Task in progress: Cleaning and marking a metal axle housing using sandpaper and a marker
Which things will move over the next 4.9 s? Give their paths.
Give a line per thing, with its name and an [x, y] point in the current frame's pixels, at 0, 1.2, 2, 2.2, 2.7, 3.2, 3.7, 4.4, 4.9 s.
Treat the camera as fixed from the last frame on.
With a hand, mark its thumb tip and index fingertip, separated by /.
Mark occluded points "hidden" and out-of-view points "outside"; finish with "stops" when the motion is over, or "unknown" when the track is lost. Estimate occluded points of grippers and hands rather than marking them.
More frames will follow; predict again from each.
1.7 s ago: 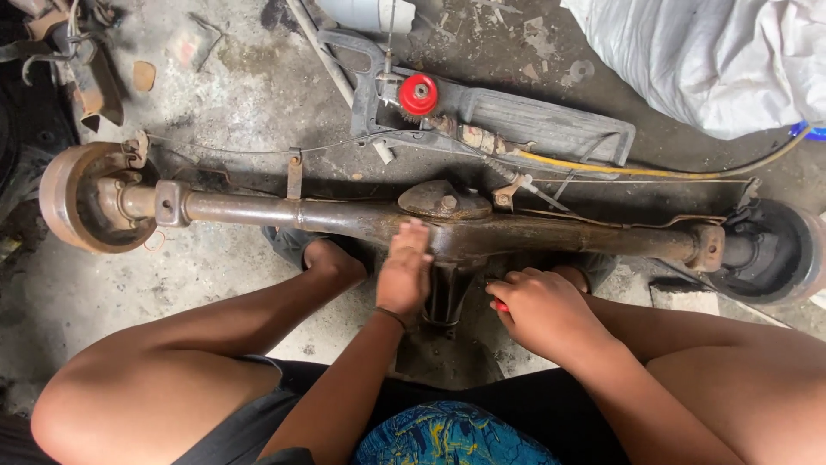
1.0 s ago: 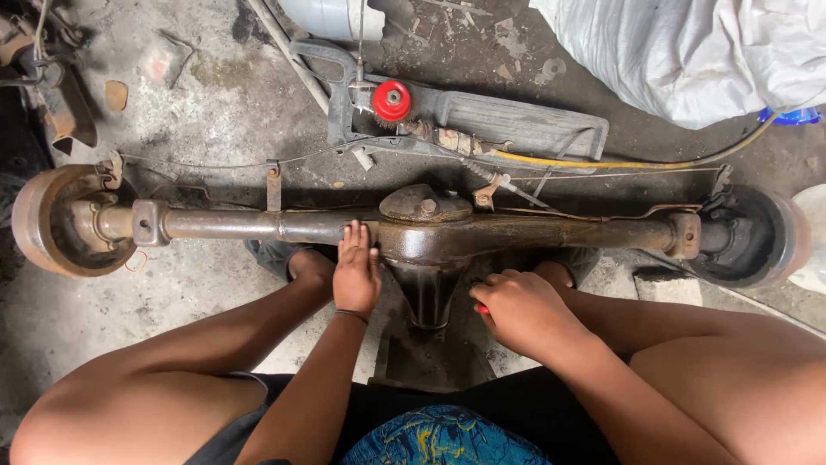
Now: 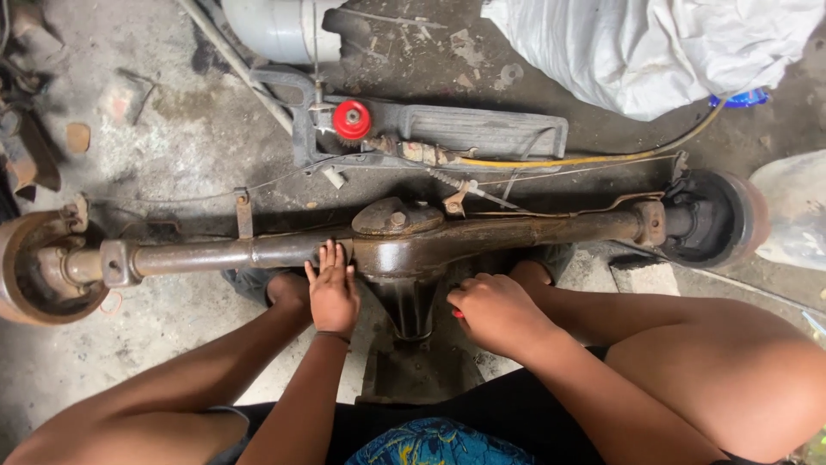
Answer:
small red-handled brush: [458, 313] [418, 254] [389, 235] [410, 233] [417, 221] [440, 212] [452, 209] [437, 226] [491, 212]
piece of dark sandpaper: [336, 251] [344, 248] [350, 253] [329, 252] [330, 251] [330, 252] [333, 251] [381, 246] hidden
left hand: [349, 267]/[338, 244] [364, 264]/[353, 240] [369, 270]/[360, 245] [348, 266]/[333, 243] [346, 264]/[334, 242] [345, 265]/[334, 242] [349, 267]/[337, 243] [395, 268]/[392, 242] [367, 268]/[359, 242]
right hand: [463, 316]/[464, 312] [413, 265]/[404, 250] [391, 242]/[387, 235] [410, 243]/[410, 238] [422, 222]/[416, 219] [439, 213]/[439, 205] [442, 207]/[456, 208] [434, 222]/[438, 223] [482, 214]/[483, 209]

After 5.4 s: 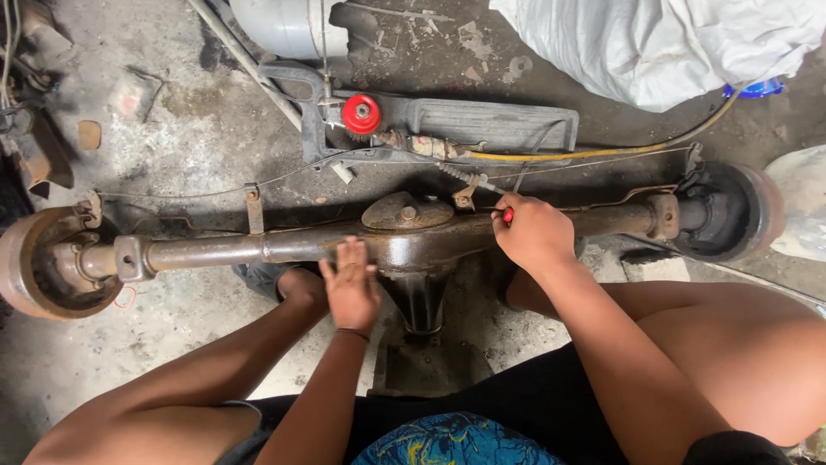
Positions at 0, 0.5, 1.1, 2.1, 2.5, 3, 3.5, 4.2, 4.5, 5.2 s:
small red-handled brush: [507, 216] [502, 221] [500, 222] [485, 236] [475, 244] stops
left hand: [372, 263]/[361, 240] [361, 257]/[350, 235] [390, 258]/[384, 232] [350, 258]/[341, 235] [365, 256]/[361, 235] [392, 262]/[385, 236] [409, 272]/[404, 244] [355, 264]/[343, 243] [401, 271]/[394, 244] [370, 266]/[358, 244]
right hand: [502, 220]/[500, 214] [497, 225]/[494, 220] [494, 228]/[492, 222] [480, 244]/[481, 237] [467, 250]/[472, 246] [469, 250]/[474, 246] stops

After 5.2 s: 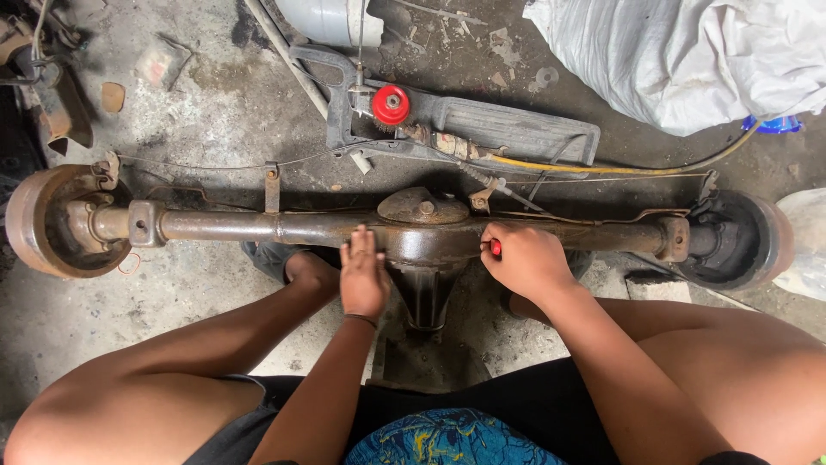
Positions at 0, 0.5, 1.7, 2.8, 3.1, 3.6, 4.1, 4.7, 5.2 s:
piece of dark sandpaper: hidden hidden [347, 245] [355, 237] [410, 244] [418, 244] [403, 242] [407, 240] hidden
left hand: [379, 258]/[369, 235] [398, 259]/[392, 233] [360, 263]/[346, 240] [365, 252]/[357, 230] [418, 266]/[415, 239] [425, 266]/[423, 239] [412, 262]/[408, 235] [415, 262]/[412, 235] [398, 256]/[391, 231]

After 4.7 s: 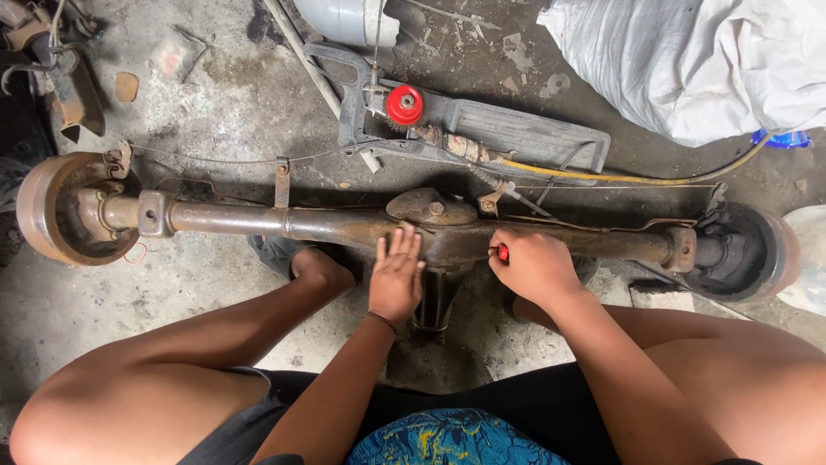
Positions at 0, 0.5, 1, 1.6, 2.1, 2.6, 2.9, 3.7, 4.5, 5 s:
piece of dark sandpaper: [416, 239] hidden hidden [403, 237] [386, 236] hidden hidden hidden hidden hidden
left hand: [423, 261]/[420, 234] [405, 254]/[399, 229] [387, 251]/[380, 226] [411, 258]/[407, 230] [397, 253]/[392, 227] [380, 249]/[372, 224] [384, 250]/[375, 225] [396, 253]/[390, 228] [372, 253]/[363, 229] [404, 253]/[402, 227]

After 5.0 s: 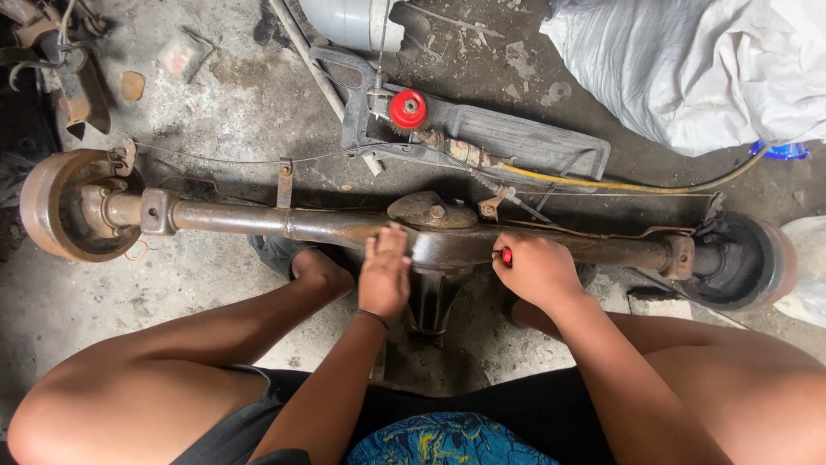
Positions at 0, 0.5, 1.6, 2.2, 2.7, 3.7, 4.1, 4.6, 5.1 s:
small red-handled brush: [506, 254] [452, 234] [397, 232] [382, 227] [369, 226] [348, 223] [332, 216] [352, 236] [360, 231]
piece of dark sandpaper: hidden [310, 232] [305, 221] [302, 221] [296, 220] [290, 221] [289, 219] [291, 216] [278, 219]
left hand: [405, 256]/[404, 230] [317, 245]/[317, 224] [311, 230]/[314, 215] [306, 230]/[309, 216] [299, 229]/[303, 215] [294, 228]/[297, 215] [291, 228]/[294, 213] [294, 224]/[298, 209] [286, 226]/[286, 209]
right hand: [498, 261]/[503, 257] [453, 243]/[453, 232] [400, 235]/[401, 229] [383, 230]/[385, 221] [371, 229]/[372, 220] [349, 225]/[350, 217] [339, 222]/[332, 213] [356, 243]/[351, 235] [365, 244]/[356, 228]

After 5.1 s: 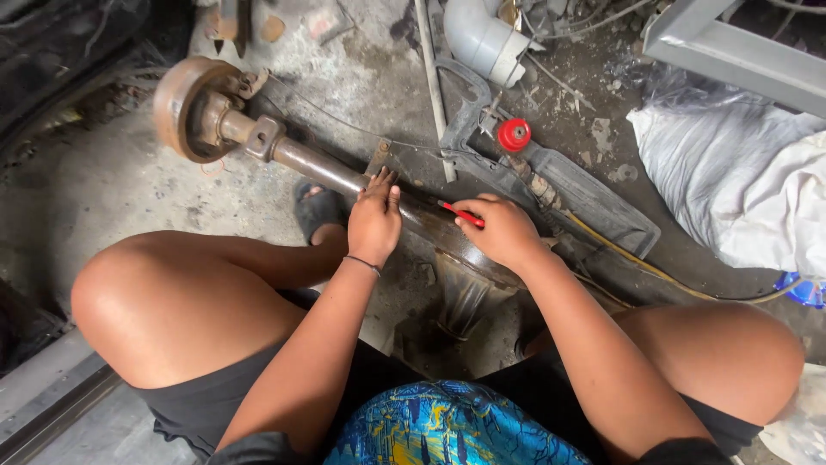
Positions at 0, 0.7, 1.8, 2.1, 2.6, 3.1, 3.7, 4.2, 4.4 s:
small red-handled brush: [458, 213] [441, 223] [428, 232] [439, 235] [448, 237] [463, 235] [460, 254] [478, 247] [464, 266]
piece of dark sandpaper: [388, 178] [385, 151] [400, 160] [400, 162] hidden hidden hidden hidden hidden
left hand: [395, 186]/[395, 173] [398, 168]/[398, 163] [410, 173]/[411, 167] [412, 175]/[413, 168] [401, 183]/[403, 179] [398, 185]/[400, 180] [401, 188]/[400, 185] stops
right hand: [460, 225]/[454, 210] [442, 232]/[437, 217] [427, 237]/[424, 228] [439, 242]/[437, 233] [446, 243]/[444, 234] [463, 244]/[460, 233] [460, 260]/[456, 251] [478, 256]/[475, 245] [463, 272]/[464, 265]

